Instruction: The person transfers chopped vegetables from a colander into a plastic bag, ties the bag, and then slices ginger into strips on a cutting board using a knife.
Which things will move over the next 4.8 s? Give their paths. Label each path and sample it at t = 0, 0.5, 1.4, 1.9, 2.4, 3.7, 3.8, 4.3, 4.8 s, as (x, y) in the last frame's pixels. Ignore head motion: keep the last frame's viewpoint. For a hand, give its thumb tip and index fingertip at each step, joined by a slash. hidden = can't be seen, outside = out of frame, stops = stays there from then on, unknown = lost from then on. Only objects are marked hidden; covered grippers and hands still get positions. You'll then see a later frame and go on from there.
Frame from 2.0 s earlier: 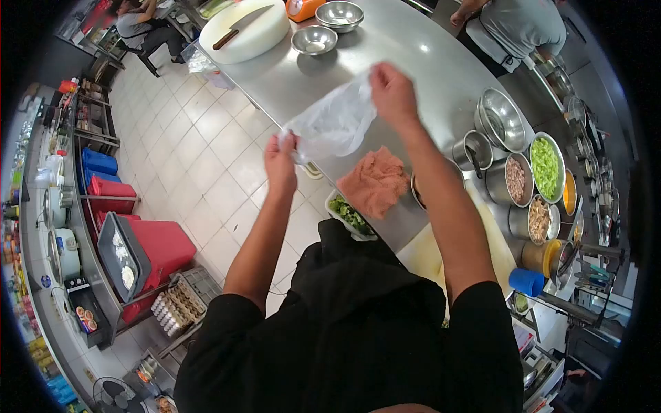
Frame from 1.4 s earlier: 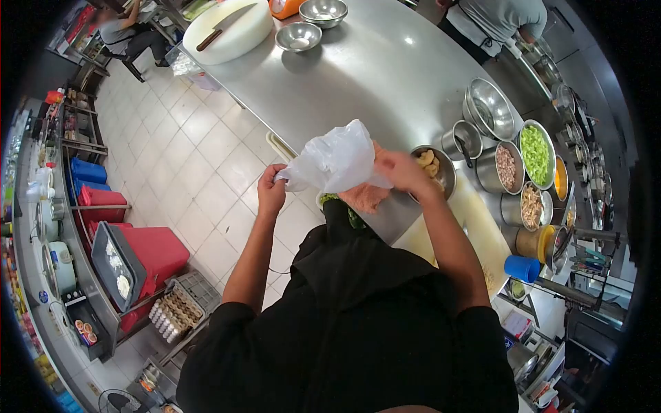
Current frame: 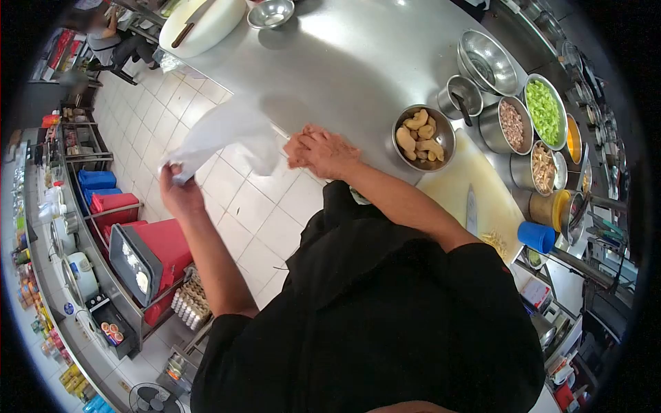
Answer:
translucent plastic bag: (227, 134) (257, 163) (382, 141) (391, 130) (381, 136) (373, 133) (369, 129) (301, 108) (282, 98)
salmon-colored wiping cloth: (313, 148) (369, 159) (379, 168) stops
steel colander: (544, 112) (544, 112) (544, 112) (544, 112) (544, 113) (549, 90) (535, 75) (355, 44) (349, 48)
chopped green vegetables: (542, 112) (542, 112) (542, 112) (542, 112) (543, 113) (546, 90) (531, 75) (352, 46) (345, 48)
left hand: (164, 167)/(168, 161) (223, 148)/(226, 144) (319, 121)/(321, 128) (337, 90)/(345, 95) (331, 118)/(339, 119) (315, 77)/(319, 83) (312, 70)/(318, 75) (250, 80)/(264, 80) (236, 70)/(240, 78)
right hand: (308, 167)/(303, 150) (362, 162)/(358, 148) (471, 140)/(463, 123) (569, 151)/(564, 152) (554, 138)/(551, 136) (560, 133)/(557, 128) (551, 123)/(548, 117) (383, 69)/(380, 69) (359, 70)/(367, 56)

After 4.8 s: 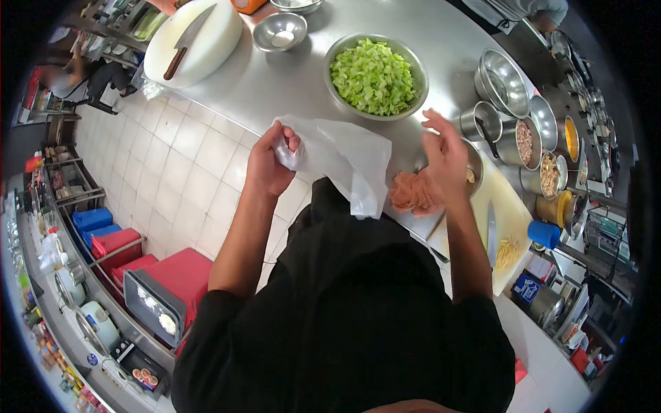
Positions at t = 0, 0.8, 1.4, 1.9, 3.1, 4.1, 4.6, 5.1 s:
translucent plastic bag: (341, 157) (333, 153) (340, 119) (345, 121) (352, 122) (356, 122) stops
left hand: (276, 121)/(287, 133) (294, 99)/(295, 83) (310, 66)/(306, 56) (319, 63)/(323, 63) (316, 68)/(322, 71) (320, 66)/(328, 72) (321, 63)/(329, 68) (323, 70)/(326, 63)
right hand: (425, 132)/(429, 112) (382, 160)/(380, 155) (402, 135)/(401, 132) (402, 129)/(404, 123) (414, 125)/(412, 121) (420, 115)/(419, 113) (413, 116)/(419, 104) (418, 107)/(424, 106)

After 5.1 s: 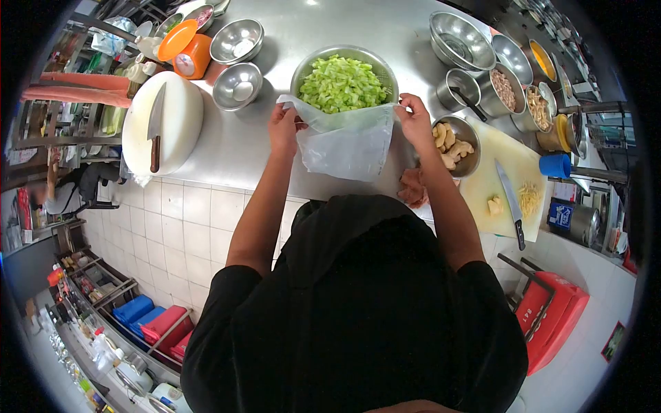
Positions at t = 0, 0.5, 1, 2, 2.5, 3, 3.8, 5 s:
translucent plastic bag: (344, 140) (345, 136) (346, 136) (350, 127) (350, 127) (350, 124) stops
chopped green vegetables: (343, 85) (343, 85) (343, 85) (343, 85) (343, 85) (343, 85) (343, 85) (346, 68)
left hand: (294, 110)/(293, 101) (286, 98)/(295, 103) (286, 101)/(295, 99) (291, 93)/(296, 89) (298, 88)/(300, 86) (296, 86)/(298, 89) (294, 99)/(295, 87) (295, 84)/(297, 84)
right hand: (395, 106)/(399, 103) (396, 102)/(400, 105) (397, 102)/(395, 92) (398, 100)/(396, 99) (388, 99)/(389, 94) (382, 95)/(387, 98) (394, 95)/(391, 86) (385, 81)/(386, 83)

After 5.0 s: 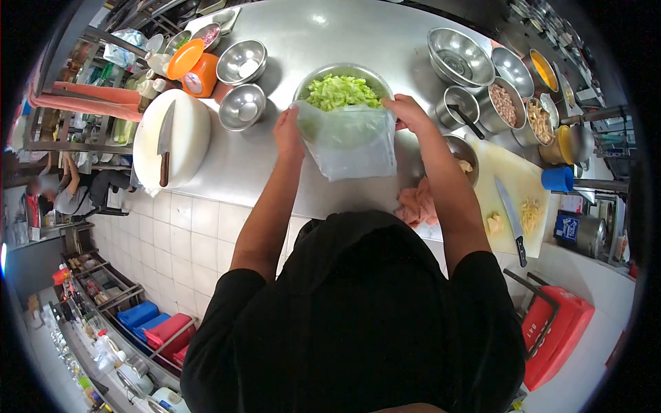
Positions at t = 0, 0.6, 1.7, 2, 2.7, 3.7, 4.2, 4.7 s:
translucent plastic bag: (348, 141) (348, 144) (343, 154) (341, 165) (339, 170) (329, 172) stops
steel colander: (343, 95) (342, 86) (338, 96) (343, 107) (336, 107) (338, 99) stops
chopped green vegetables: (341, 93) (340, 88) (338, 107) (341, 125) (334, 159) (324, 175) (322, 162) (318, 166)
left hand: (295, 108)/(298, 107) (288, 110)/(286, 116) (282, 119)/(283, 127) (285, 132)/(284, 144) (277, 135)/(270, 158) (280, 131)/(283, 125) stops
right hand: (383, 103)/(384, 103) (389, 102)/(385, 100) (402, 97)/(394, 80) (416, 120)/(409, 95) (406, 110)/(402, 90) (330, 147)/(318, 138) (353, 160)/(336, 143) (324, 142)/(313, 130)

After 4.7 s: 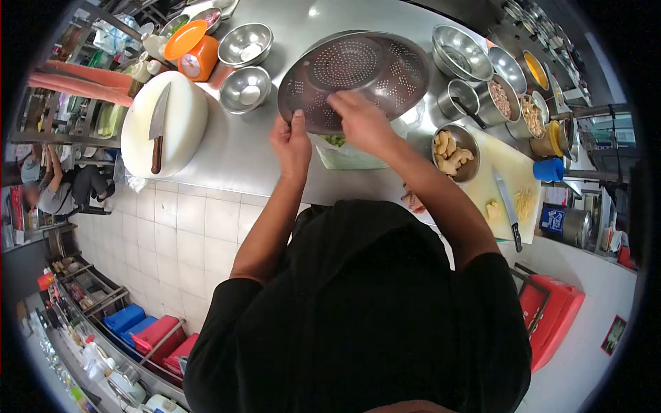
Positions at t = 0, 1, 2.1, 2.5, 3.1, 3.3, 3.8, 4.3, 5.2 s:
translucent plastic bag: (346, 155) (380, 133) (385, 132) (388, 139) (366, 196) (344, 217) (314, 235) (262, 245) (253, 275)
salmon-colored wiping cloth: (414, 200) (414, 200) (414, 200) (414, 200) (414, 200) (414, 200) (411, 194) (410, 120) (275, 186)
steel colander: (353, 81) (500, 74) (508, 63) stops
chopped green vegetables: (339, 145) (369, 130) (378, 127) (381, 132) (353, 170) (341, 185) (307, 230) (255, 247) (250, 279)
left hand: (299, 110)/(303, 106) (321, 113)/(317, 96) (337, 135)/(320, 120) (347, 114)/(330, 95) (291, 189)/(290, 166) (290, 194)/(300, 169) (245, 223)/(261, 188) (203, 268)/(201, 235) (201, 318)/(200, 298)
right hand: (344, 122)/(333, 109) (515, 116)/(512, 112) (529, 77)/(533, 84) (416, 121)/(414, 104) (315, 217)/(303, 198) (335, 236)/(331, 209) (429, 184)/(430, 184) (402, 102)/(411, 94) (267, 205)/(257, 207)

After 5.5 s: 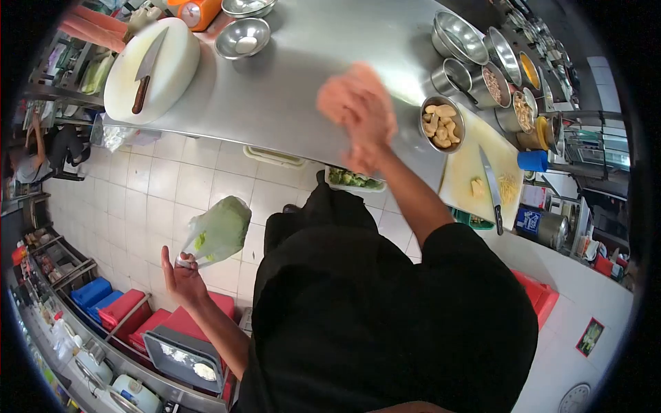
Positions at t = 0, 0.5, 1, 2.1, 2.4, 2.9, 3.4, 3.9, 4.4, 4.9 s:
translucent plastic bag: (219, 230) (195, 245) (154, 231) (60, 155) (49, 122) (73, 76) (48, 87) (46, 84) hidden hidden
salmon-colored wiping cloth: (356, 112) (387, 145) (242, 90) (226, 90) (226, 90) (226, 90) (226, 90) (226, 90) hidden hidden
chopped green vegetables: (214, 233) (190, 246) (150, 234) (59, 155) (48, 118) (74, 70) (47, 90) (45, 84) hidden hidden
left hand: (163, 264)/(165, 245) (159, 256)/(159, 245) (126, 247)/(129, 241) (29, 151)/(32, 135) unknown
right hand: (351, 114)/(349, 97) (372, 140)/(389, 126) (232, 90)/(233, 74) (92, 115)/(98, 122) (81, 94)/(87, 96) (105, 64)/(123, 45) (80, 59)/(83, 37) (54, 74)/(58, 62) (86, 19)/(93, 13) (104, 2)/outside

